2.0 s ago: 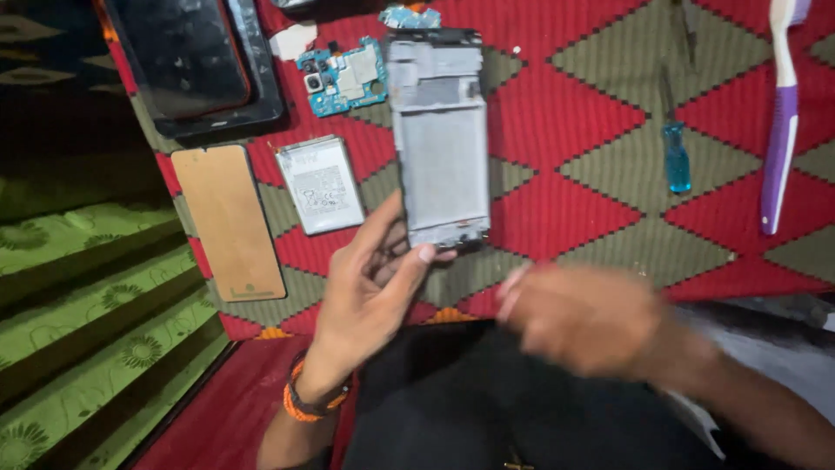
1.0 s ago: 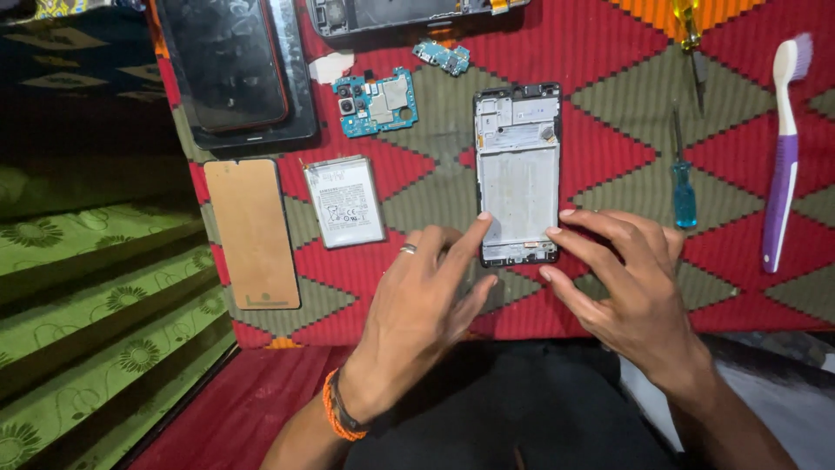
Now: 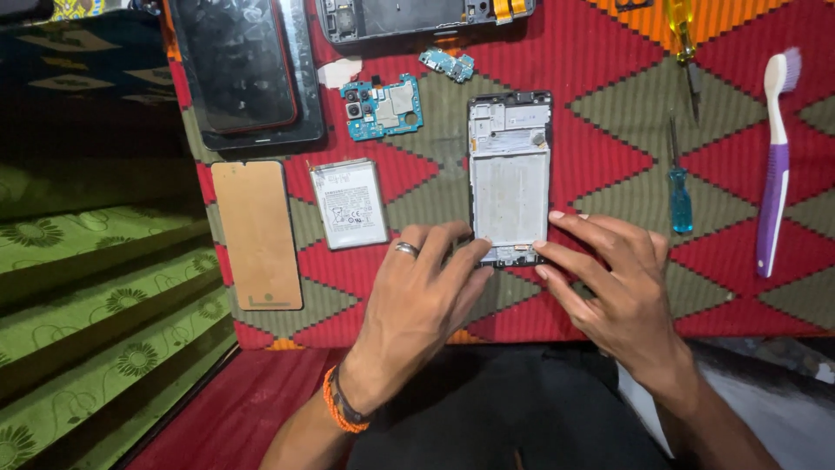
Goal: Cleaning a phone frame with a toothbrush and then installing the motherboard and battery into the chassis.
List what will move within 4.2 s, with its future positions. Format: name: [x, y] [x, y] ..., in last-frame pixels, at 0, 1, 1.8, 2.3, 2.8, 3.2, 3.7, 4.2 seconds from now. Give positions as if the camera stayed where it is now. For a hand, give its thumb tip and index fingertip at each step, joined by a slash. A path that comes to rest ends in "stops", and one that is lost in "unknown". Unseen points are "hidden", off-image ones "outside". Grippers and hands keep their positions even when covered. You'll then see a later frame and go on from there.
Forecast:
blue-handled screwdriver: [677, 179] [683, 182] [629, 63] [631, 66] [619, 59] [620, 65] [632, 73] [629, 76]
left hand: [486, 265]/[481, 240] [506, 204]/[516, 135] [512, 202]/[517, 123] [511, 183]/[516, 118] [517, 182]/[520, 117] [519, 168]/[513, 114] [522, 170]/[531, 113] [500, 164]/[523, 119]
right hand: [539, 261]/[541, 245] [693, 191]/[711, 183] [626, 43]/[649, 40] [600, 70]/[612, 73] [620, 41]/[640, 37] [615, 46]/[640, 38] [620, 58]/[645, 50] [608, 59]/[636, 48]

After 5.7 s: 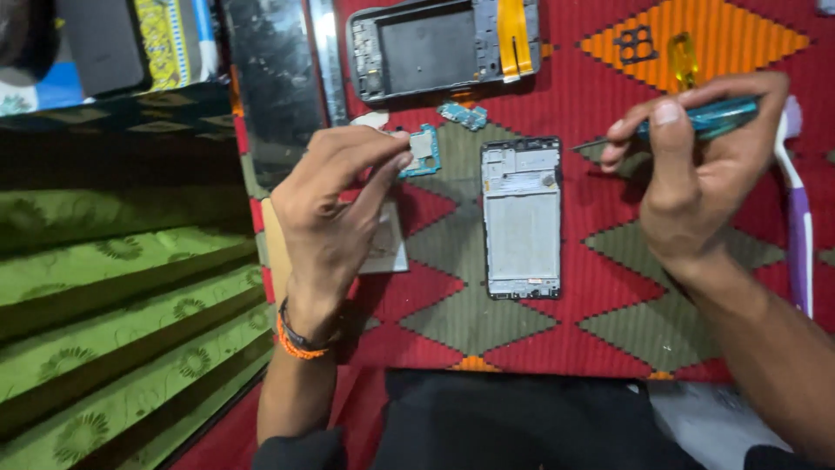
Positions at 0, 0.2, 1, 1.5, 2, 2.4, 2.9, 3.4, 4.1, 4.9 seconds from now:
blue-handled screwdriver: [672, 127] [669, 129] [673, 135] [663, 135] [668, 137] [660, 141] [657, 116] [641, 123] [630, 118] [617, 125]
left hand: [405, 153]/[403, 138] [381, 154]/[378, 134] [400, 125]/[394, 108] [397, 212]/[396, 202] [415, 207]/[408, 188] [483, 207]/[481, 172] [515, 201]/[512, 156] [510, 194]/[504, 154] stops
right hand: [674, 99]/[699, 101] [672, 100]/[698, 101] [673, 106]/[695, 105] [670, 106]/[673, 108] [672, 108]/[679, 111] [651, 116]/[679, 111] [645, 117]/[651, 108] [636, 112]/[641, 109] [619, 117]/[633, 103] [610, 116]/[620, 108]

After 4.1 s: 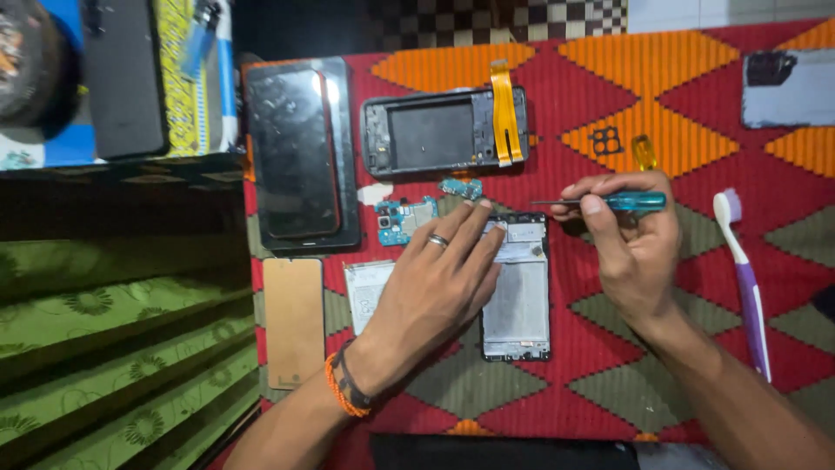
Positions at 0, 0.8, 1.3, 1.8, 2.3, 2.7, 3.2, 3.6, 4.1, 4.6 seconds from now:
blue-handled screwdriver: [601, 202] [591, 207] [579, 212] [571, 222] [576, 219] [575, 218] [592, 213] [598, 214] stops
left hand: [499, 264]/[500, 231] [500, 262]/[499, 230] [498, 260]/[500, 229] [499, 251]/[498, 226] [498, 252]/[500, 226] [499, 258]/[501, 228] [497, 277]/[516, 254] stops
right hand: [593, 201]/[603, 191] [586, 200]/[593, 194] [565, 209]/[574, 201] [559, 216]/[570, 211] [556, 214]/[567, 206] [558, 212]/[571, 205] [578, 204]/[592, 197] stops

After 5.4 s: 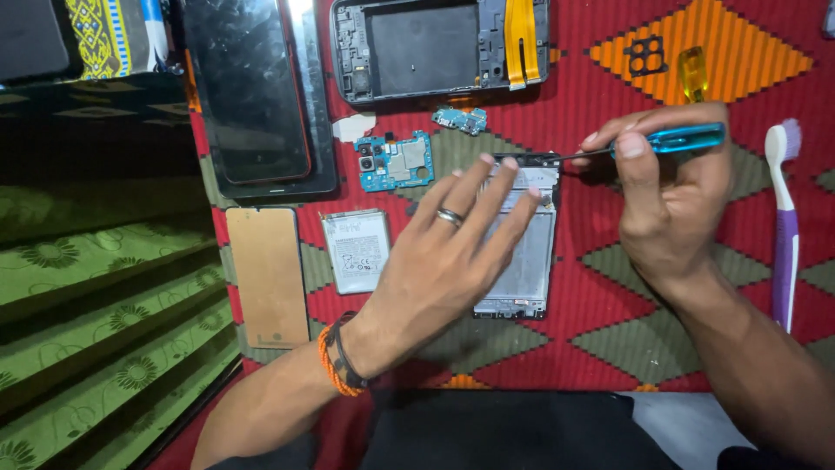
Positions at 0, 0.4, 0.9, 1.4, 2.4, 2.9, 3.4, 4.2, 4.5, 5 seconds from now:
grey phone chassis frame: [517, 236] [517, 230] [517, 230] [517, 230] [510, 210] [509, 208] [509, 214] stops
blue-handled screwdriver: [634, 146] [640, 145] [638, 146] [648, 151] [668, 198] [632, 184] [624, 175] [611, 129] [611, 128] [616, 133]
left hand: [510, 217]/[530, 180] [499, 202]/[519, 166] [501, 206]/[509, 162] [530, 255]/[539, 248] [549, 283]/[554, 238] [537, 278]/[556, 250] [530, 286]/[557, 254] [528, 290]/[554, 260] [526, 290]/[559, 260] [526, 293]/[561, 260]
right hand: [624, 131]/[637, 125] [626, 133]/[639, 126] [627, 133]/[642, 126] [644, 133]/[651, 133] [622, 158]/[633, 187] [585, 145]/[597, 182] [563, 138]/[579, 173] [591, 90]/[629, 92] [593, 92]/[626, 93] [606, 91]/[635, 98]

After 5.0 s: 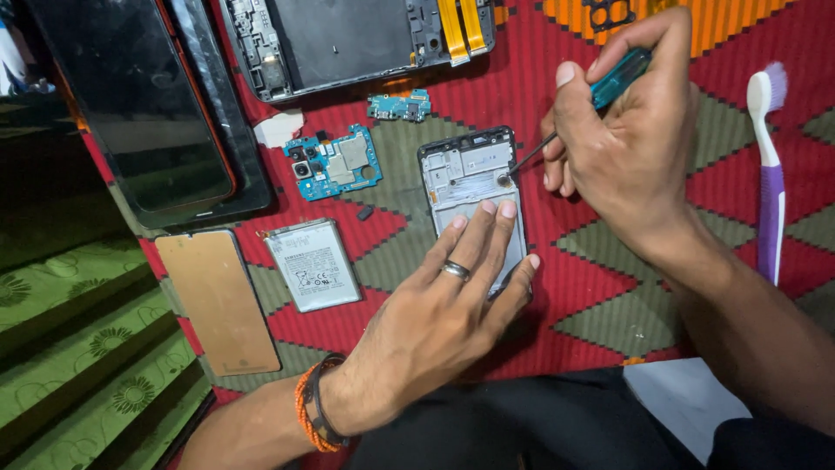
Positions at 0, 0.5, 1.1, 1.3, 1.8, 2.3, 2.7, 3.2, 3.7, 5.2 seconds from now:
blue-handled screwdriver: [583, 108] [587, 113] [601, 116] [607, 118] [631, 169] [681, 190] [693, 199] [701, 265] [630, 280] [592, 304]
small round vibration motor: [504, 180] [503, 181] [508, 187] [512, 189] [516, 222] [516, 245] [510, 255] [516, 260] stops
left hand: [499, 296]/[535, 255] [500, 295]/[537, 254] [495, 278]/[507, 251] [497, 267]/[510, 248] [515, 255]/[512, 204] [517, 262]/[528, 240] [519, 284]/[526, 248] [510, 279]/[515, 242] [508, 286]/[503, 252] [504, 289]/[506, 258]
right hand: [568, 57]/[602, 64] [572, 64]/[606, 70] [588, 62]/[631, 69] [596, 65]/[639, 73] [626, 114]/[679, 118] [710, 149]/[742, 125] [702, 192]/[784, 177] [720, 292]/[665, 253] [560, 265]/[572, 263] [525, 281]/[568, 298]

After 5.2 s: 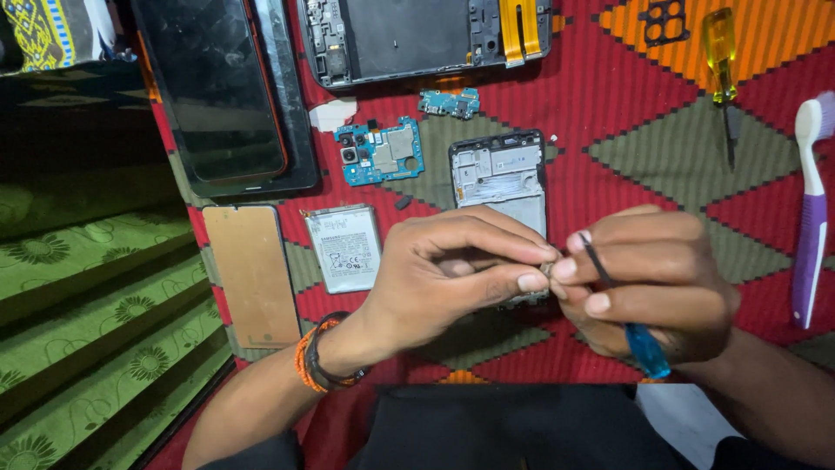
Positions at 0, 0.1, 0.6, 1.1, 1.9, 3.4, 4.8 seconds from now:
blue-handled screwdriver: [622, 311] [624, 313] [628, 318] [656, 299] [650, 311] [634, 265] [631, 254]
small round vibration motor: [548, 269] [545, 270] [549, 272] [533, 261] [547, 271] hidden hidden
left hand: [538, 286]/[543, 256] [537, 285]/[541, 256] [539, 283]/[540, 260] [529, 277]/[524, 249] [541, 285]/[546, 253] [534, 287]/[528, 262] [532, 276]/[541, 248]
right hand: [556, 284]/[599, 302] [555, 279]/[599, 302] [554, 285]/[594, 305] [612, 276]/[646, 288] [567, 284]/[618, 294] [552, 266]/[603, 262] [558, 251]/[602, 243]

